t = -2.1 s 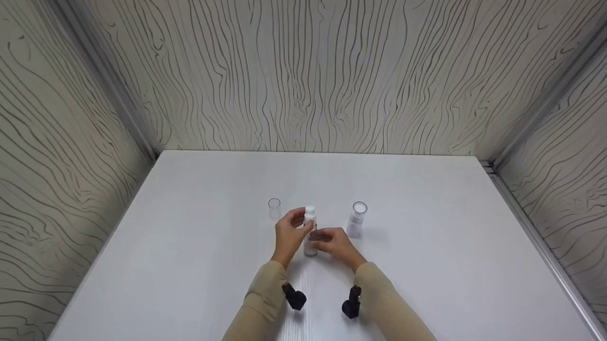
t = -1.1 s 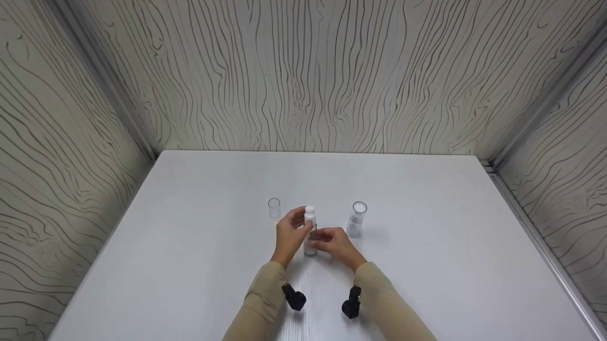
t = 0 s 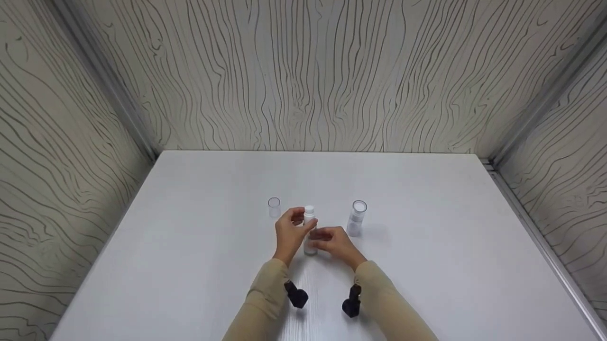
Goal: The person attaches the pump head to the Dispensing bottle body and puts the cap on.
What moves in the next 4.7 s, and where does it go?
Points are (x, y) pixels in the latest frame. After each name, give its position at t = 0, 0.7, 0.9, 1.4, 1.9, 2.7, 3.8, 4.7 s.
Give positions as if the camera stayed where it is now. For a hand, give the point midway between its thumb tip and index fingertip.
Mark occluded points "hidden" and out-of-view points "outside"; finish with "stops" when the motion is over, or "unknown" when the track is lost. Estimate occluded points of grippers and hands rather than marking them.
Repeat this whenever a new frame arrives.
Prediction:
left hand: (319, 223) (318, 221) (319, 221) (319, 222) (319, 223) (317, 223) (316, 224) (306, 220)

